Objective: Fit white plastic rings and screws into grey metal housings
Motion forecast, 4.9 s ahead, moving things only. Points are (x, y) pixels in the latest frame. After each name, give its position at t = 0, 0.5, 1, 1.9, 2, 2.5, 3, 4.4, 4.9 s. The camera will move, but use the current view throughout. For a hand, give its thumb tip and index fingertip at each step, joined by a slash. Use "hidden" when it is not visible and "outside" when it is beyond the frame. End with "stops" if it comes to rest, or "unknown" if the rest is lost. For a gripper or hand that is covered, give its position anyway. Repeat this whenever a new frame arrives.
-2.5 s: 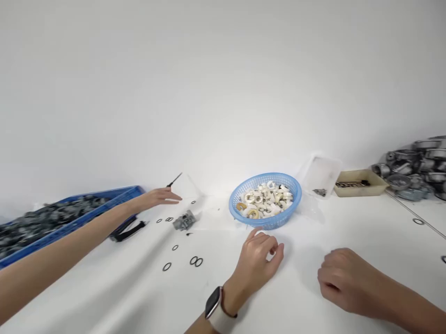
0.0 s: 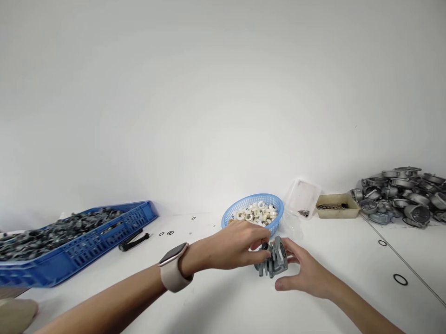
grey metal housing: (272, 257) (271, 254) (268, 258) (285, 263) (290, 265) (290, 264) (287, 266) (279, 274) (280, 273)
left hand: (265, 252)/(257, 254) (267, 249)/(258, 252) (268, 253)/(254, 254) (280, 280)/(280, 271) (282, 290)/(284, 264) (302, 301)/(300, 269) (297, 294)/(293, 268) (297, 308)/(283, 273) (297, 304)/(284, 272)
right hand: (275, 287)/(269, 248) (273, 275)/(269, 250) (269, 282)/(268, 260) (303, 283)/(301, 264) (304, 283)/(302, 264) (304, 280)/(305, 265) (299, 271)/(297, 253) (259, 203)/(262, 200) (260, 208)/(263, 206)

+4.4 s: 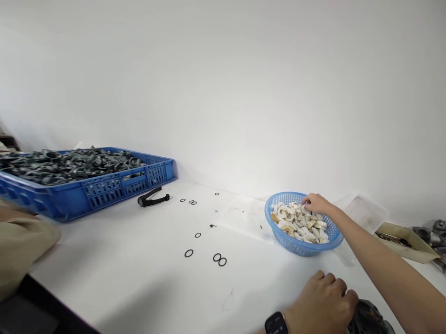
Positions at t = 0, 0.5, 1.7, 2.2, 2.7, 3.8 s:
grey metal housing: (367, 319) (368, 318) (379, 324) (373, 320) (373, 322) (373, 324)
white plastic ring: hidden (309, 216) (371, 305) (366, 310) (367, 312) (369, 315)
left hand: outside/(347, 308) outside/(348, 306) (372, 321)/(367, 304) (364, 326)/(365, 304) (371, 326)/(366, 308) outside/(366, 313)
right hand: (302, 206)/(303, 203) (304, 212)/(306, 210) (399, 318)/(381, 308) (416, 279)/(407, 278) (403, 272)/(391, 268) (350, 228)/(351, 222)

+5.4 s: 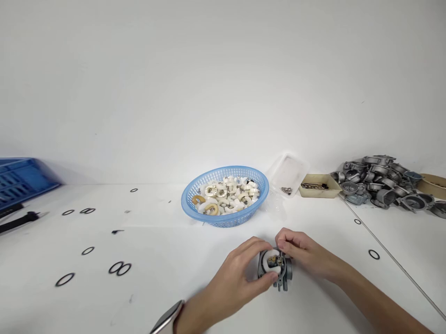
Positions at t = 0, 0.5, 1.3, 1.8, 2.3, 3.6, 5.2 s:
left hand: (273, 271)/(277, 254) (274, 272)/(276, 255) (274, 272)/(277, 256) (274, 271)/(277, 255) (274, 270)/(274, 255) (274, 270)/(272, 259) (253, 252)/(255, 242)
right hand: (278, 239)/(284, 252) (279, 237)/(286, 250) (280, 238)/(287, 251) (277, 237)/(283, 250) (277, 241)/(282, 257) (292, 257)/(275, 247) (278, 283)/(263, 239)

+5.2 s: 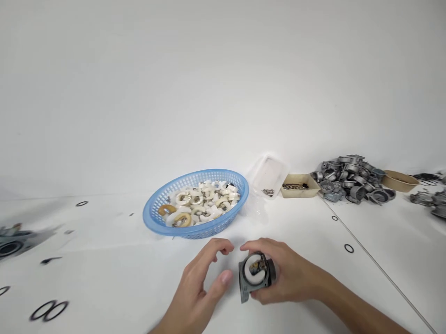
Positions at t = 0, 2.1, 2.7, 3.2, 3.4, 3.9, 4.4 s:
grey metal housing: (256, 276) hidden (349, 209) stops
grey metal housing: (15, 241) outside (78, 184) (255, 282) (253, 285) (239, 296) (238, 296)
white plastic ring: (255, 269) hidden (353, 204) (353, 204) (353, 204) (353, 204) hidden
left hand: (229, 266)/(232, 253) (7, 237)/outside (103, 197)/(91, 169) (248, 291)/(252, 266) (248, 297)/(251, 272) (249, 313)/(253, 264) (261, 308)/(249, 265)

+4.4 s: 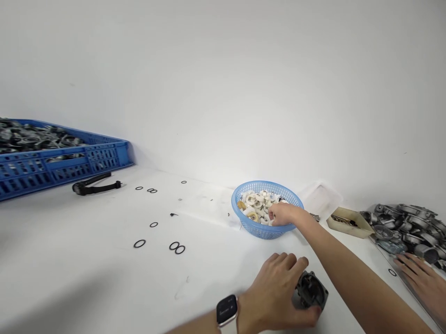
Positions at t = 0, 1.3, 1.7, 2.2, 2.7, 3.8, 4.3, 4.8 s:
grey metal housing: (310, 291) (312, 294) (311, 292) (307, 298) (301, 292) (311, 298) (310, 299) (313, 303)
white plastic ring: hidden (315, 268) (317, 270) (327, 258) (314, 278) (306, 293) (306, 294) (310, 298)
left hand: (317, 318)/(306, 275) (307, 300)/(309, 286) (309, 299)/(307, 278) (305, 311)/(306, 265) (305, 312)/(315, 271) (307, 305)/(310, 288) (312, 312)/(308, 291) (322, 324)/(309, 292)
right hand: (268, 221)/(270, 219) (316, 259)/(313, 262) (319, 271)/(314, 266) (328, 258)/(323, 251) (317, 283)/(309, 278) (333, 254)/(327, 251) (330, 231)/(326, 226) (310, 218)/(311, 213)

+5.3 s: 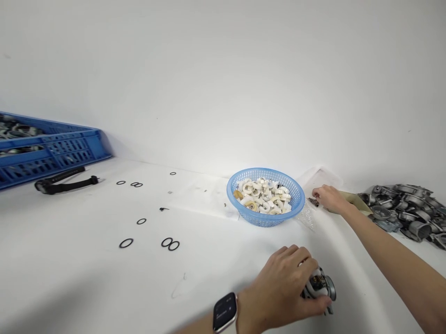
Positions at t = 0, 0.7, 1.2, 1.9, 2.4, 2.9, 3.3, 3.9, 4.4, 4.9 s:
small metal screw pin: hidden (327, 230) (323, 267) (321, 268) (320, 267) (323, 274) stops
left hand: (330, 307)/(315, 278) (320, 297)/(314, 276) (314, 288)/(320, 275) (316, 288)/(322, 272) (315, 288)/(322, 271) (318, 290)/(322, 273) (319, 289)/(322, 270) (319, 288)/(317, 270) (319, 288)/(318, 273) (323, 291)/(318, 272)
right hand: (312, 199)/(314, 196) (326, 223)/(325, 227) (323, 260)/(324, 265) (319, 263)/(320, 264) (320, 260)/(317, 268) (328, 290)/(321, 271) (327, 287)/(321, 273) (329, 290)/(322, 274) (327, 290)/(323, 279) (328, 291)/(324, 279)

